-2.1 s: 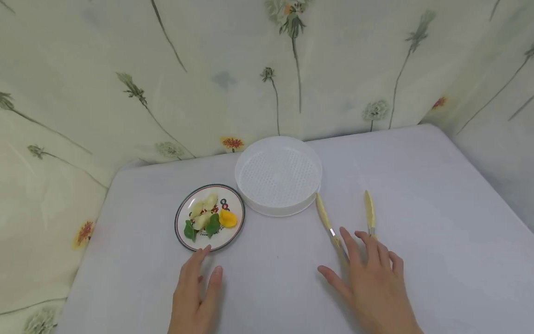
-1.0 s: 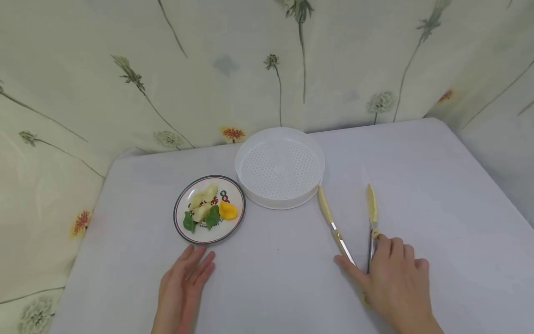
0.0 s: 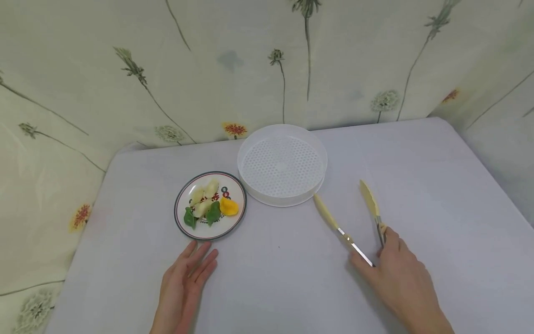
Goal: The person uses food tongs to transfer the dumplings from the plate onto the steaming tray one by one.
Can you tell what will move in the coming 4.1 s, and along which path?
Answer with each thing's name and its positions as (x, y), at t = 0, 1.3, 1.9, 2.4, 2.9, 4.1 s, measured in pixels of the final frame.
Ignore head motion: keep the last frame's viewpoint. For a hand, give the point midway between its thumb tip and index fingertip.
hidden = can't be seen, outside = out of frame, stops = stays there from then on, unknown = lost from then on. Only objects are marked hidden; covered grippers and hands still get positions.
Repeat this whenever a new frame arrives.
metal tongs with yellow tips: (347, 239) (333, 230) (304, 242) (280, 245) (268, 237) (266, 225)
right hand: (378, 241) (359, 226) (327, 232) (299, 235) (285, 228) (282, 223)

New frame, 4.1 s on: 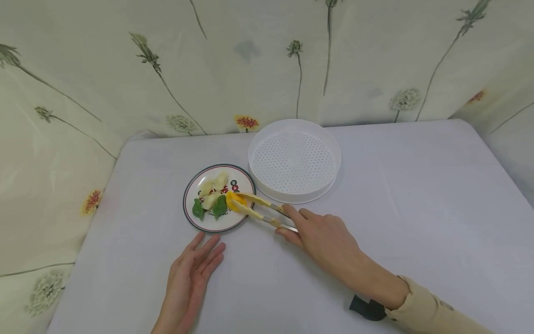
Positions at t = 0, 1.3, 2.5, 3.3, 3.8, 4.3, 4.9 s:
metal tongs with yellow tips: (275, 223) (300, 198) (270, 228) (257, 234) (254, 232) (257, 230) (269, 217)
yellow dumpling: (236, 201) (266, 176) stops
green dumpling: (219, 207) (219, 207) (219, 207) (219, 207) (219, 207) (220, 204) (232, 187)
right hand: (292, 222) (317, 201) (288, 221) (275, 224) (271, 224) (274, 222) (286, 209)

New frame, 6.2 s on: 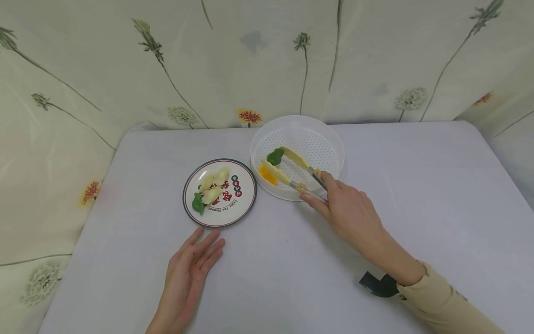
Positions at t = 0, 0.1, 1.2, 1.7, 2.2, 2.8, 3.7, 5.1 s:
metal tongs with yellow tips: (300, 187) (301, 188) (271, 212) (256, 222) (247, 220) (249, 214) (269, 198) (289, 178)
white dumpling: (211, 195) (211, 195) (211, 195) (211, 195) (211, 195) (212, 193) (229, 171) (266, 154)
right hand: (321, 187) (321, 187) (291, 204) (273, 213) (264, 210) (264, 209) (284, 194) (305, 175)

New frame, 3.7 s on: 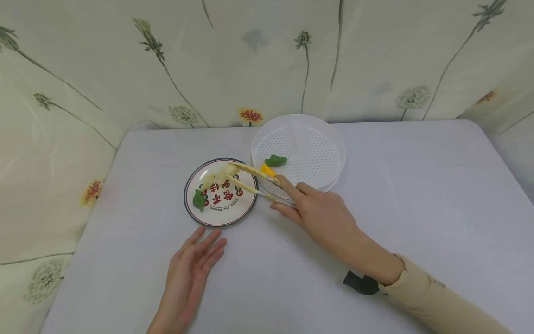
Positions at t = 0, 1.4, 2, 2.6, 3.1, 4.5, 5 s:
metal tongs with yellow tips: (270, 198) (291, 178) (267, 197) (256, 200) (250, 198) (269, 187) (290, 182)
white dumpling: (230, 171) (267, 153) (269, 149) stops
white dumpling: (220, 177) (220, 177) (220, 177) (220, 177) (222, 174) (237, 157) (261, 152)
right hand: (285, 193) (307, 174) (285, 190) (273, 194) (269, 192) (287, 180) (308, 177)

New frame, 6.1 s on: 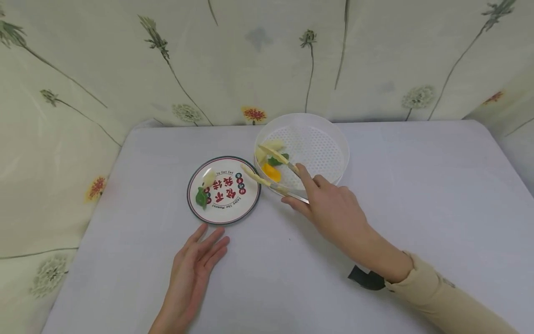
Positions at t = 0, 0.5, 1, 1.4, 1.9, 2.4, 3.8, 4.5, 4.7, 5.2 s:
metal tongs with yellow tips: (281, 191) (266, 203) (245, 217) (234, 222) (228, 220) (233, 218) (278, 175) (298, 168) (297, 168) (291, 172)
green dumpling: (202, 198) (202, 198) (202, 198) (202, 198) (202, 197) (203, 198) (252, 149) (277, 148) stops
right hand: (301, 185) (285, 195) (262, 208) (253, 213) (246, 212) (249, 211) (296, 176) (316, 168) (316, 167) (311, 169)

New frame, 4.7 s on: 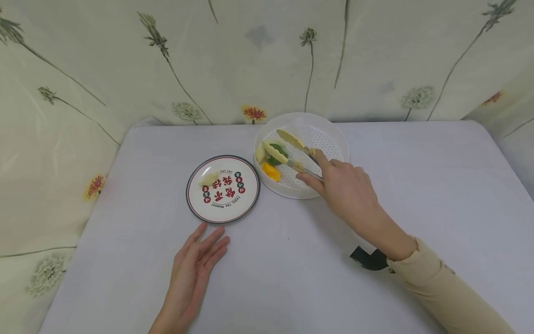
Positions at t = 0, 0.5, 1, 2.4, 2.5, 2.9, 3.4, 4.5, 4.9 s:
metal tongs with yellow tips: (297, 167) (291, 171) (277, 177) (238, 201) (238, 201) (238, 201) (242, 198) (293, 182) (307, 185)
white dumpling: (209, 179) (209, 179) (209, 179) (209, 179) (209, 179) (205, 181) (206, 178) (256, 152) (271, 154)
right hand: (315, 166) (310, 168) (296, 173) (256, 194) (255, 195) (254, 195) (258, 194) (309, 180) (323, 184)

